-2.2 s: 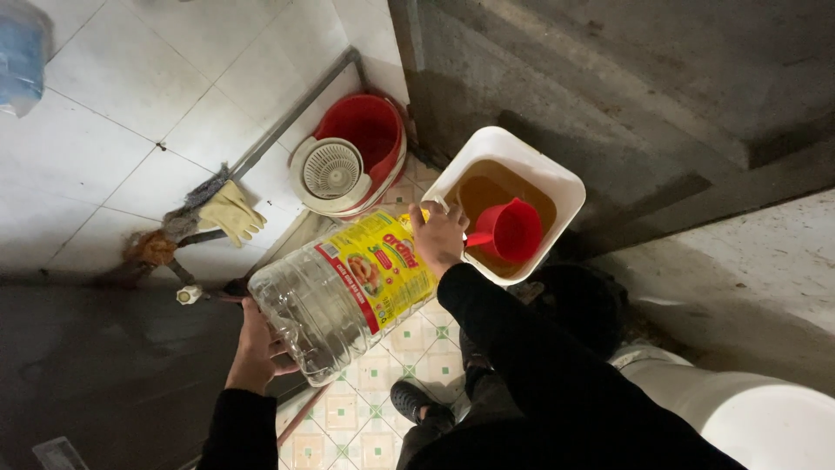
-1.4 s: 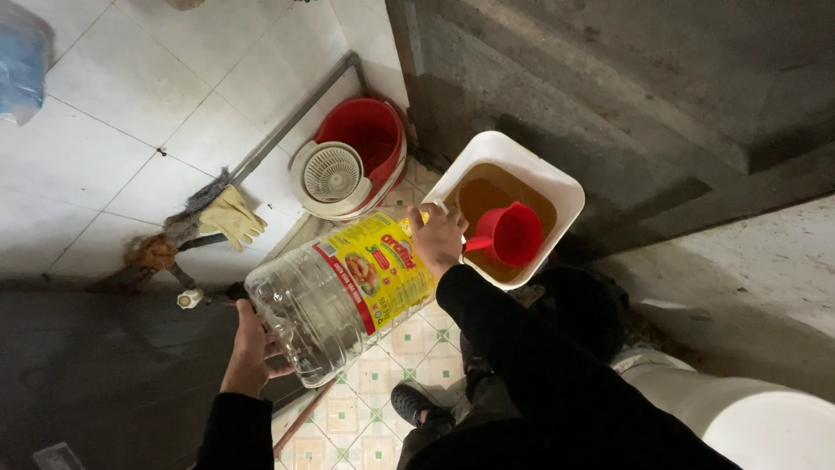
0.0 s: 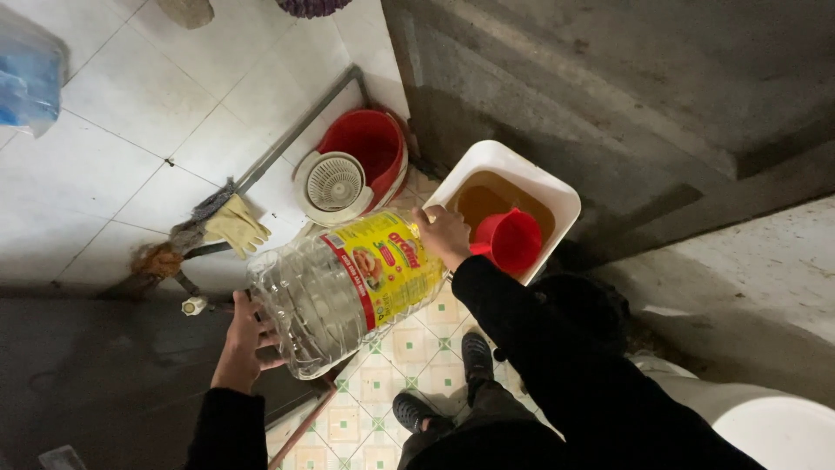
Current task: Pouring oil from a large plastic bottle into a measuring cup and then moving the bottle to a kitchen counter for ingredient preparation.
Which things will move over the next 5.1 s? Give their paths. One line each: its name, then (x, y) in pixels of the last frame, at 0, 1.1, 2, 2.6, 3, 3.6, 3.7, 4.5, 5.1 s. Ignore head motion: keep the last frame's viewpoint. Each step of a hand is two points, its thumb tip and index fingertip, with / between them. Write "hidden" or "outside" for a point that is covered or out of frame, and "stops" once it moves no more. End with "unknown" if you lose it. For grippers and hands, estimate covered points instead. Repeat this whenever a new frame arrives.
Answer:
large clear plastic oil bottle with yellow label: (346, 290) (352, 275) (362, 242) (381, 199) (402, 150) (460, 52) (467, 52) (492, 23) (476, 17)
left hand: (234, 291)/(259, 307) (235, 267)/(255, 279) (236, 227)/(255, 240) (252, 172)/(268, 186) (274, 95)/(288, 112) outside outside outside outside
right hand: (410, 207)/(424, 218) (413, 200)/(430, 209) (433, 172)/(441, 188) (467, 156)/(467, 183) (504, 130)/(491, 167) (555, 102)/(521, 134) (556, 101)/(520, 133) (565, 123)/(528, 131) (572, 111)/(524, 123)

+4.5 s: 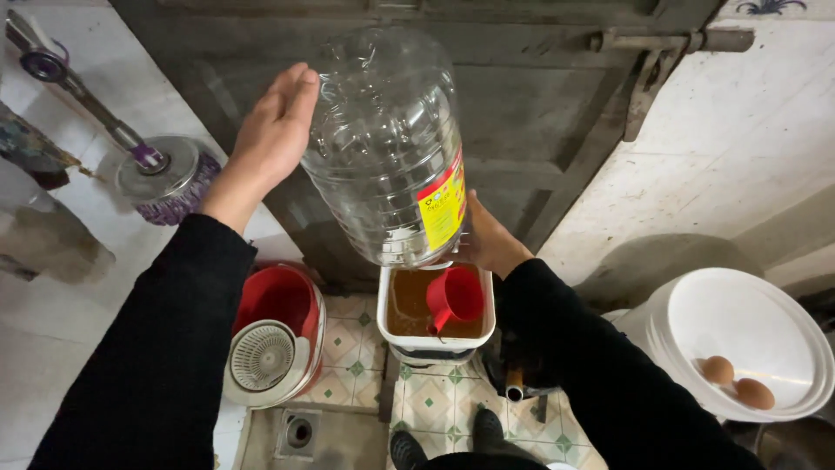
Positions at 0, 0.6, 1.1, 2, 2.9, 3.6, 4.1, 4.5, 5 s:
large clear plastic oil bottle with yellow label: (388, 150) (387, 150) (397, 149) (345, 154) (347, 153) (370, 175) (376, 198) (379, 195) (380, 190)
left hand: (311, 74)/(305, 64) (309, 73)/(294, 64) (332, 64)/(302, 59) (229, 83)/(222, 82) (239, 91)/(233, 89) (302, 143)/(277, 115) (323, 176)/(292, 152) (327, 175)/(293, 151) (331, 166)/(297, 147)
right hand: (464, 186)/(437, 206) (471, 176)/(436, 201) (479, 163)/(443, 198) (447, 166)/(436, 186) (446, 169)/(433, 189) (460, 202)/(436, 226) (457, 211)/(440, 230) (463, 211)/(448, 230) (464, 207)/(448, 226)

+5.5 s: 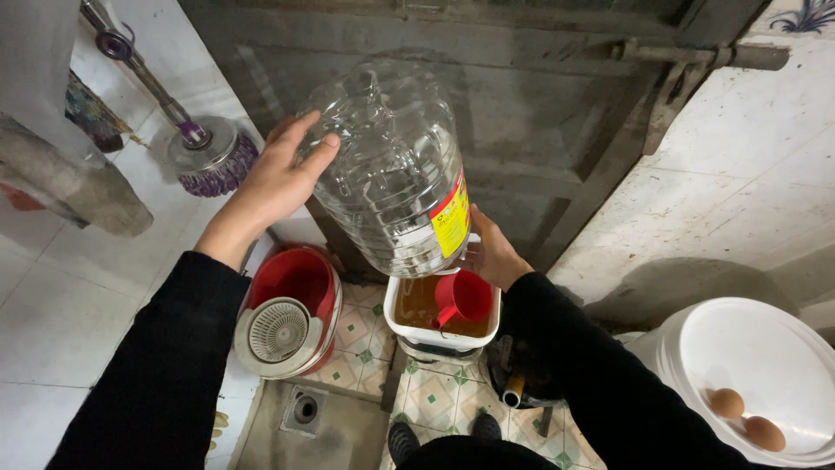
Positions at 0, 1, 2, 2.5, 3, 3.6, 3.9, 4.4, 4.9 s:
large clear plastic oil bottle with yellow label: (389, 171) (393, 156) (351, 156) (352, 148) stops
left hand: (341, 135)/(317, 117) (341, 113)/(314, 95) (258, 103)/(247, 101) (254, 105)/(250, 92) (254, 106)/(251, 92) (259, 105)/(251, 92) (261, 104)/(254, 91) stops
right hand: (472, 200)/(452, 220) (475, 185)/(456, 209) (449, 174)/(442, 192) (449, 175)/(437, 196) (450, 172)/(435, 192) stops

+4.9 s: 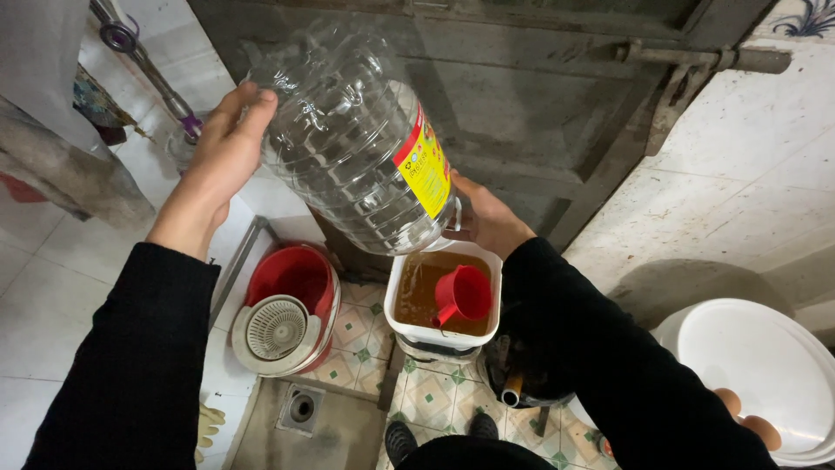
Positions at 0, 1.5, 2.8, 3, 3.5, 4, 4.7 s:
large clear plastic oil bottle with yellow label: (359, 140) (378, 138) (392, 143) (399, 151) (410, 185) (402, 201) (385, 192)
left hand: (270, 92)/(259, 83) (306, 78)/(298, 72) (328, 92)/(322, 77) (345, 106)/(335, 96) (359, 170)/(358, 144) (353, 190)/(352, 166) (322, 170)/(318, 156)
right hand: (451, 170)/(432, 191) (462, 174)/(446, 190) (475, 184)/(454, 191) (477, 187)/(457, 203) (480, 224)/(457, 236) (472, 227)/(455, 243) (464, 201)/(453, 223)

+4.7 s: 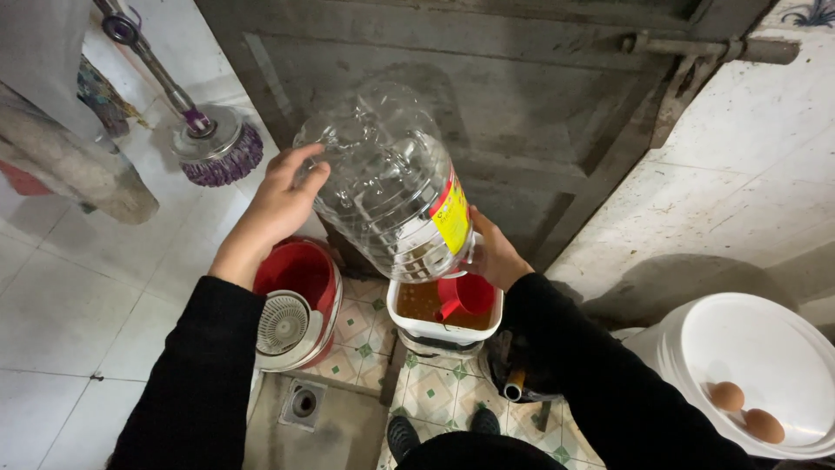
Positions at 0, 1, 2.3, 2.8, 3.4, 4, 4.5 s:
large clear plastic oil bottle with yellow label: (389, 184) (386, 178) (383, 172) (389, 168) (394, 161) (401, 143) (405, 144)
left hand: (327, 161)/(322, 148) (319, 150)/(318, 139) (314, 138)/(313, 129) (324, 135)/(317, 122) (331, 119)/(314, 115) (374, 112)/(336, 83) (389, 122)/(346, 85)
right hand: (468, 194)/(456, 216) (467, 193)/(458, 214) (465, 186)/(454, 213) (468, 189)/(454, 213) (470, 179)/(453, 204) (477, 175)/(458, 200) (480, 174)/(466, 201)

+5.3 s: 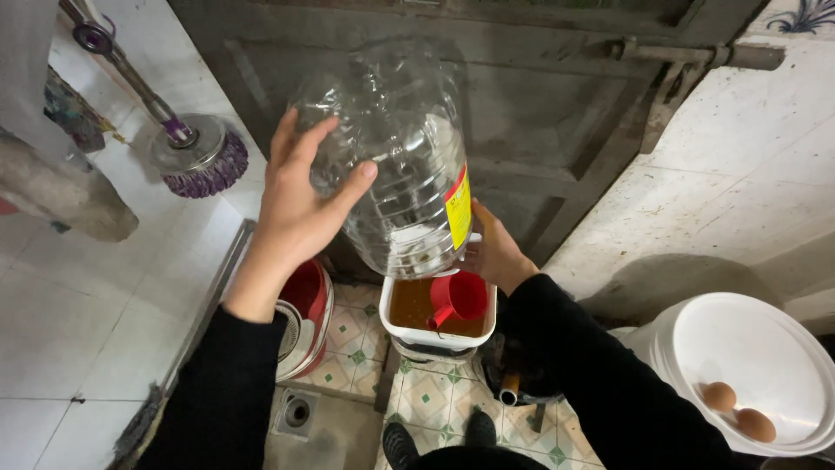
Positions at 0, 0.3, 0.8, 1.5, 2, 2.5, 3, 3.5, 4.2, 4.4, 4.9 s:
large clear plastic oil bottle with yellow label: (391, 166) (388, 171) (378, 182) (387, 177) (391, 175) (390, 174) (392, 174) (391, 171) (394, 169) (394, 169) (380, 170)
left hand: (380, 162)/(336, 119) (377, 191)/(338, 139) (357, 213)/(333, 160) (364, 203)/(340, 146) (357, 186)/(336, 131) (356, 180)/(336, 125) (357, 180)/(338, 124) (356, 179)/(337, 125) (358, 177)/(341, 124) (359, 175)/(340, 123) (337, 168)/(310, 119)
right hand: (472, 196)/(452, 218) (467, 200)/(447, 219) (459, 220)/(437, 235) (468, 223)/(444, 236) (472, 218)/(444, 231) (470, 219)/(444, 233) (471, 220)/(445, 232) (469, 219)/(443, 233) (474, 215)/(450, 230) (475, 216)/(451, 231) (467, 206)/(451, 224)

